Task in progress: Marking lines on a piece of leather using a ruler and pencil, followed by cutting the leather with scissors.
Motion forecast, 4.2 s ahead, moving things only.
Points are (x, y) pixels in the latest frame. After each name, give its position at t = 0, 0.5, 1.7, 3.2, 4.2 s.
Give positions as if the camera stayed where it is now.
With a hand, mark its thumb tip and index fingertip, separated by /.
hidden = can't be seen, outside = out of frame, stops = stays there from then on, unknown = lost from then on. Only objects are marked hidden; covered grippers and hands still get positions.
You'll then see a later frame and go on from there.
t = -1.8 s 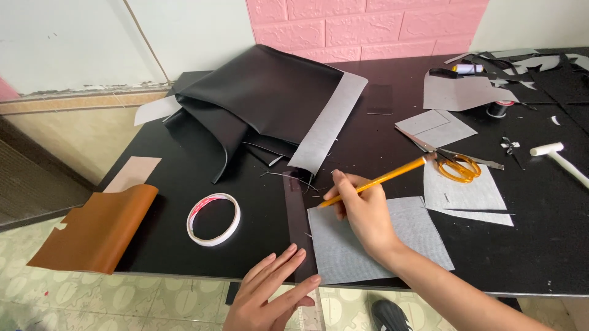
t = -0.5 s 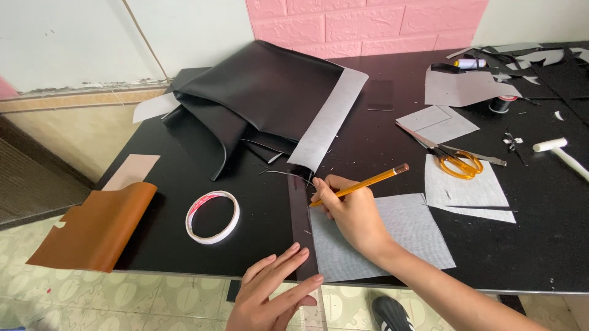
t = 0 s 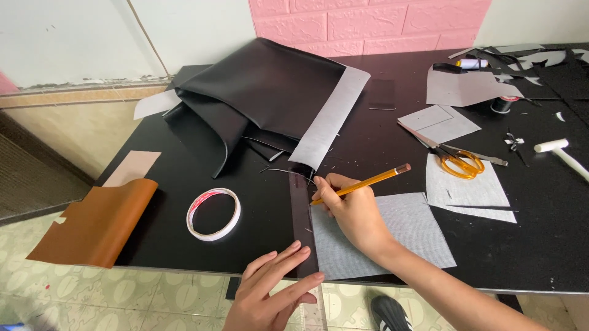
yellow pencil: (361, 185) (360, 186) (343, 188) (330, 205) (329, 214)
right hand: (317, 180)/(320, 206) (316, 180)/(326, 207) (315, 211)/(323, 234) (307, 235)/(319, 253) (310, 253)/(320, 268)

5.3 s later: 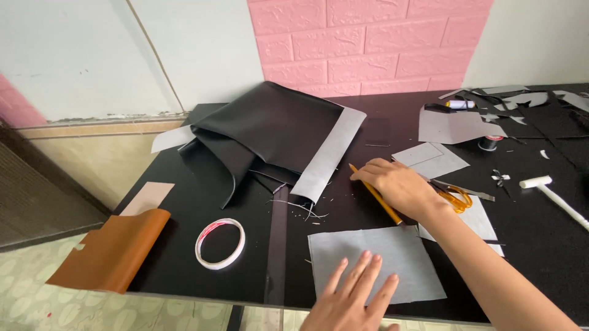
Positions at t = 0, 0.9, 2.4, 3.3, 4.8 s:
yellow pencil: (377, 197) (375, 179) stops
translucent purple ruler: (277, 253) (277, 253) (277, 253) (277, 253) (334, 259)
gray rectangular leather piece: (375, 265) (361, 279) (342, 250) (416, 169) (337, 259)
left hand: (402, 329)/(392, 279) (368, 309)/(377, 288) (282, 242)/(293, 225) (401, 294)/(401, 285) (342, 319)/(346, 314)
right hand: (376, 185)/(354, 177) (359, 221)/(354, 223) (362, 232)/(362, 224) (448, 170)/(443, 159) (344, 267)/(347, 235)

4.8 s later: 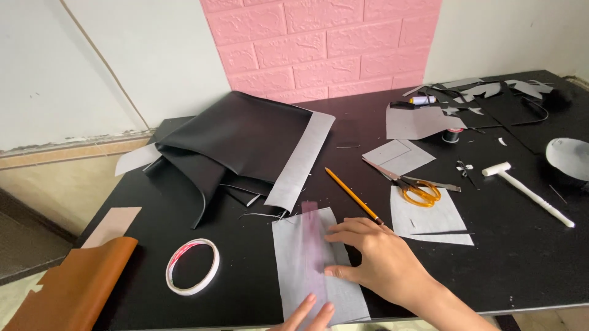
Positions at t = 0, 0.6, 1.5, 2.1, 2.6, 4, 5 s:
yellow pencil: (355, 198) (355, 198) (355, 198) (351, 191) (365, 167) (379, 177) (379, 178)
translucent purple ruler: (315, 267) (332, 257) (346, 256) (347, 257) (347, 256) (343, 250) (344, 248)
left hand: (330, 327)/(332, 321) (325, 287)/(319, 239) (351, 283)/(333, 231) (349, 284)/(333, 231) (347, 284)/(333, 232) (332, 260)/(333, 238) (358, 287)/(341, 244)
right hand: (327, 273)/(328, 239) (350, 259)/(336, 234) (356, 260)/(341, 225) (359, 201)/(366, 195) (367, 175)/(370, 169) (376, 175)/(365, 175) (376, 175)/(364, 177)

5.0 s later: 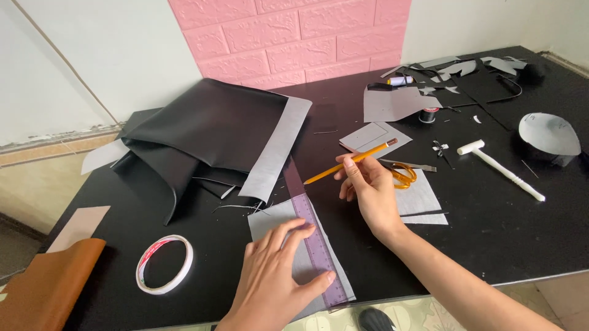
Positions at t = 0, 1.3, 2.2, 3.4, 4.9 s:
yellow pencil: (351, 162) (363, 159) (363, 159) (363, 159) (375, 171)
translucent purple ruler: (314, 235) (317, 220) stops
gray rectangular leather piece: (298, 256) (303, 245) stops
left hand: (331, 273)/(314, 231) (332, 264)/(318, 224) (328, 274)/(323, 214) stops
right hand: (347, 159)/(337, 161) (362, 153)/(352, 157) (361, 154)/(351, 159) (362, 154)/(350, 159) (351, 166)/(353, 165)

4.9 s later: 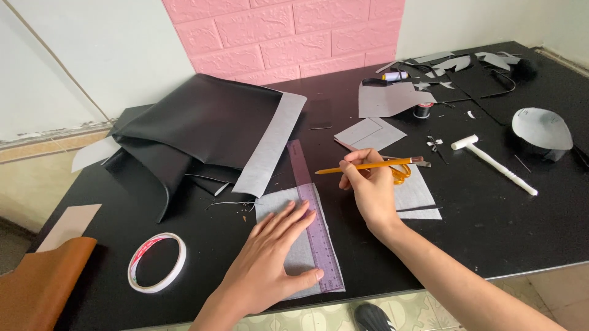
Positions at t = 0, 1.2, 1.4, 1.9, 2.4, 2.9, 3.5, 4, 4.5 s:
yellow pencil: (368, 166) (360, 165) (359, 165) (357, 165) (357, 166) (373, 195) (349, 159) (376, 203) (385, 219)
right hand: (344, 162)/(346, 161) (334, 161)/(332, 176) (333, 162)/(330, 178) (331, 163)/(328, 177) (331, 164)/(332, 184) (342, 193)/(343, 212) (323, 162)/(328, 175) (342, 203)/(347, 220) (348, 219)/(353, 239)

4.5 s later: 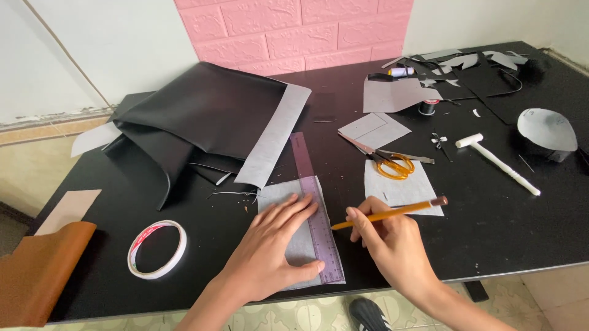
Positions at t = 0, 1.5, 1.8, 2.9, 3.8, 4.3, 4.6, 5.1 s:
yellow pencil: (388, 213) (411, 269) (418, 282) (368, 195) (361, 154) (350, 168) (360, 172) (365, 182)
translucent purple ruler: (317, 208) (317, 208) (316, 209) (315, 208) (311, 209) (306, 208) (304, 208) (300, 212)
left hand: (323, 264)/(317, 204) (323, 264)/(318, 205) (323, 264)/(318, 204) (324, 264)/(318, 205) (312, 244)/(315, 208) (284, 293)/(289, 256) (305, 315)/(302, 268) (301, 305)/(302, 279)
right hand: (351, 211)/(356, 232) (365, 260)/(369, 277) (363, 266)/(370, 290) (335, 195)/(341, 209) (341, 146)/(333, 144) (327, 167)/(320, 164) (334, 173)/(325, 170) (344, 173)/(330, 176)

